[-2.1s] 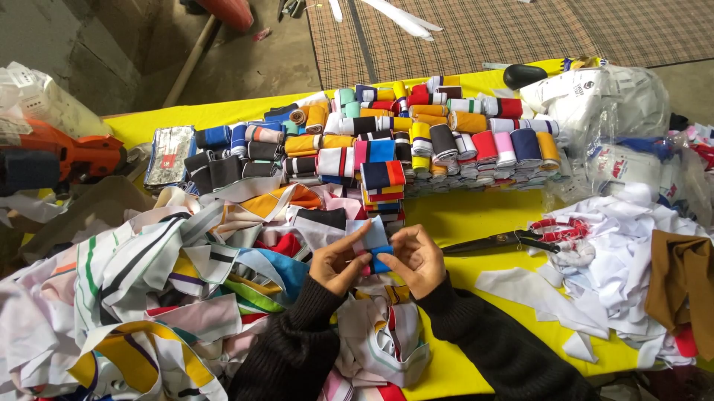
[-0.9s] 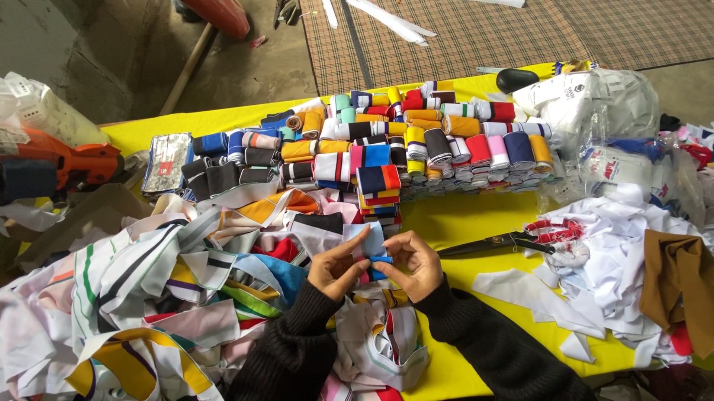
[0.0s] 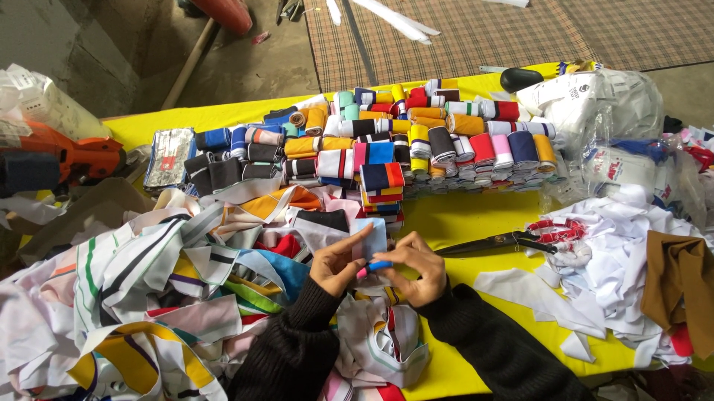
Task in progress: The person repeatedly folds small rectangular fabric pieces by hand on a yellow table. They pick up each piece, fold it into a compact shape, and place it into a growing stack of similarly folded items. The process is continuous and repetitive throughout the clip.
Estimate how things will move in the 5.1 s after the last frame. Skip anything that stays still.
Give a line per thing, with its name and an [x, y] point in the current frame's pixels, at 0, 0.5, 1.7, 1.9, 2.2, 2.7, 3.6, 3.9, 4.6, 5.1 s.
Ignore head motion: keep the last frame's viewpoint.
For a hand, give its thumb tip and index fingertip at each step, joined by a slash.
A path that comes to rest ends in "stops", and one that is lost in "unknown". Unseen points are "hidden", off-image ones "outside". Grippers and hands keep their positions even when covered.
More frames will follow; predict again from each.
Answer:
blue and pink fabric strip: [375, 261] [379, 257] [375, 254] [374, 253] [374, 257] [377, 254] [371, 246] [376, 252] [377, 247] [381, 248]
left hand: [366, 258]/[368, 221] [380, 258]/[378, 223] [372, 253]/[367, 219] [367, 246]/[362, 214] [374, 250]/[369, 221] [362, 257]/[372, 230] [374, 251]/[363, 216] [385, 260]/[374, 219] [369, 248]/[364, 218] [372, 251]/[372, 225]
right hand: [382, 268]/[378, 259] [382, 256]/[381, 247] [380, 258]/[377, 246] [369, 273]/[373, 245] [380, 269]/[372, 261] [392, 258]/[385, 251] [362, 280]/[383, 221] [386, 253]/[386, 248] [378, 267]/[383, 256] [388, 254]/[380, 251]

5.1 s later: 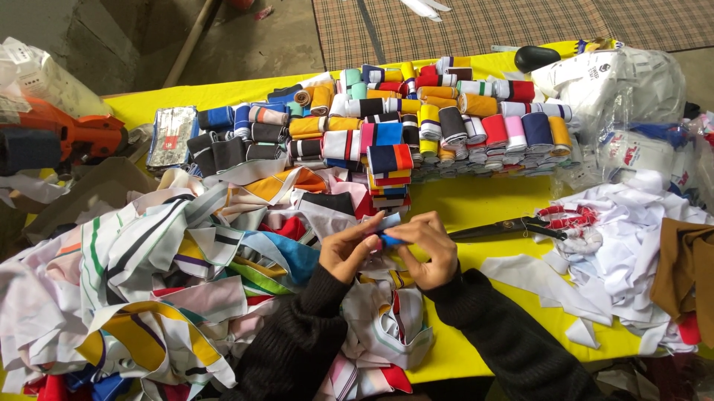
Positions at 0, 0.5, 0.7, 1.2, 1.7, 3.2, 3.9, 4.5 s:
blue and pink fabric strip: [387, 235] [378, 233] [377, 234] [376, 235] [377, 240] [397, 165] [384, 140] [386, 137]
left hand: [377, 237]/[378, 212] [380, 237]/[371, 198] [381, 237]/[369, 197] [378, 238]/[365, 198] [385, 244]/[376, 201] [351, 229]/[345, 209] [344, 227]/[344, 209] [338, 222]/[339, 205]
right hand: [394, 241]/[385, 238] [386, 240]/[387, 220] [386, 240]/[389, 221] [388, 246]/[400, 198] [388, 240]/[376, 224] [414, 161]/[413, 155] [393, 130]/[385, 125] [369, 283]/[387, 260]

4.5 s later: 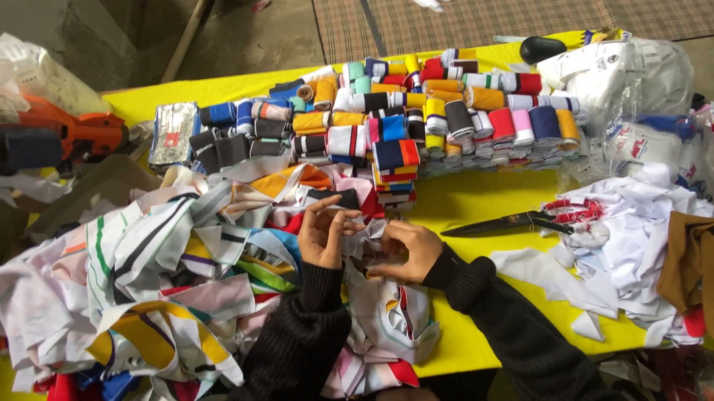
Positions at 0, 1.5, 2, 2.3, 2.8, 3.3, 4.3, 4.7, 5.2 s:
white fabric strip with green stripe: hidden [408, 222] [409, 232] [399, 249] [458, 214] [392, 230] [372, 222] [373, 224] [366, 221]
left hand: [337, 214]/[338, 197] [355, 225]/[377, 214] [388, 241]/[377, 246] [387, 244]/[380, 245] [389, 248]/[388, 250] [377, 244]/[376, 244] [365, 221]/[365, 207] [369, 222]/[383, 227] [355, 218]/[358, 209]
right hand: [369, 274]/[387, 252] [453, 198]/[453, 190] [421, 226]/[414, 199] [393, 240]/[397, 245] [519, 177]/[504, 176] [408, 243]/[392, 211] [391, 241]/[392, 223] [397, 233]/[380, 220] [386, 242]/[381, 223]

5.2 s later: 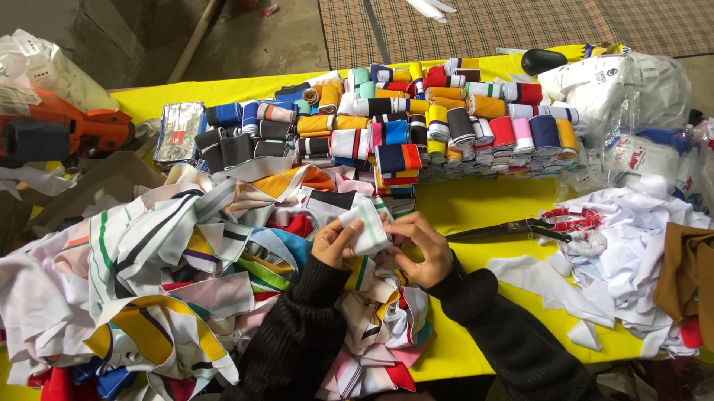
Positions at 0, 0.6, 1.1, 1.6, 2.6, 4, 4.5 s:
left hand: [359, 222]/[361, 214] [362, 229]/[368, 224] [380, 241]/[381, 228] [376, 237]/[376, 222] [384, 237]/[380, 207] [367, 231]/[370, 215] [378, 235]/[373, 208]
right hand: [388, 248]/[384, 228] [388, 247]/[382, 243] [384, 247]/[390, 232] [387, 248]/[380, 239] [386, 242]/[386, 229] [396, 239]/[388, 235] [399, 234]/[398, 226]

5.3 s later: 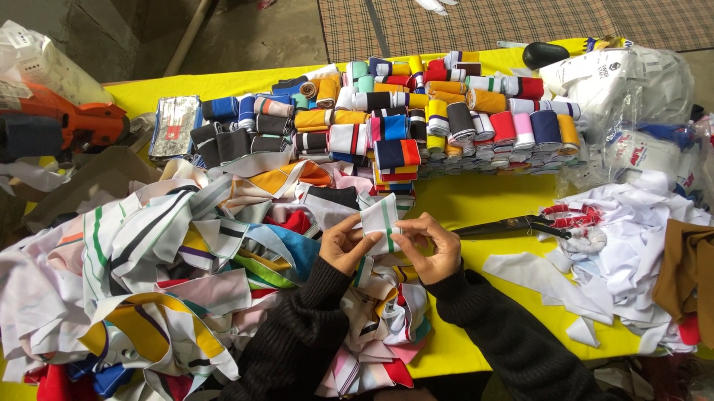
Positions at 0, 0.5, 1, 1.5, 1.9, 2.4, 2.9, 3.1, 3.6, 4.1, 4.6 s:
left hand: [381, 236]/[377, 209] [371, 232]/[369, 209] [370, 229]/[369, 204] [372, 234]/[375, 212] [375, 233]/[379, 214] [373, 227]/[378, 209] [364, 226]/[364, 204] [362, 229]/[363, 207] [378, 235]/[375, 205] [371, 229]/[368, 202] [367, 229]/[364, 204]
right hand: [393, 236]/[396, 227] [384, 250]/[393, 230] [383, 255]/[378, 254] [392, 239]/[387, 235] [393, 236]/[401, 231] [385, 241]/[382, 222] [385, 258]/[377, 254] [390, 256]/[382, 252] [391, 243]/[393, 230] [389, 244]/[392, 228] [383, 259]/[375, 256]

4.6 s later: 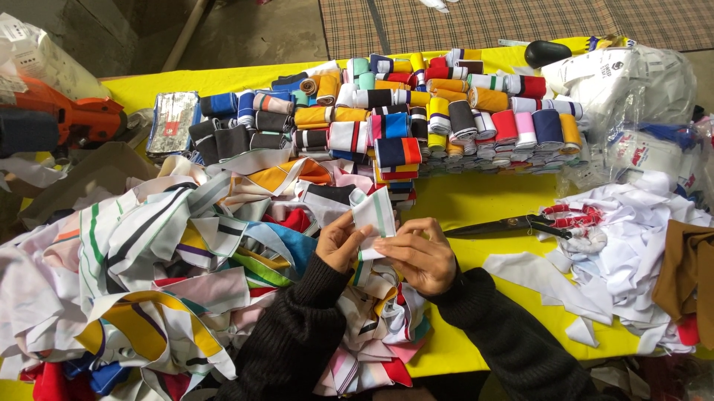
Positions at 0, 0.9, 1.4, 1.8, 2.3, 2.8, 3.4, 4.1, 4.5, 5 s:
left hand: [367, 227]/[365, 201] [385, 243]/[377, 201] [385, 240]/[371, 195] [374, 226]/[362, 193] [374, 229]/[370, 204] [369, 226]/[376, 211] [362, 221]/[363, 207] [369, 220]/[368, 202] [372, 224]/[373, 207] [365, 225]/[375, 214]
right hand: [384, 256]/[376, 253] [393, 237]/[396, 225] [394, 234]/[393, 230] [391, 235]/[386, 227] [388, 249]/[382, 242] [397, 241]/[389, 235] [371, 264]/[401, 200] [393, 236]/[391, 217] [386, 245]/[378, 244] [401, 233]/[392, 229]

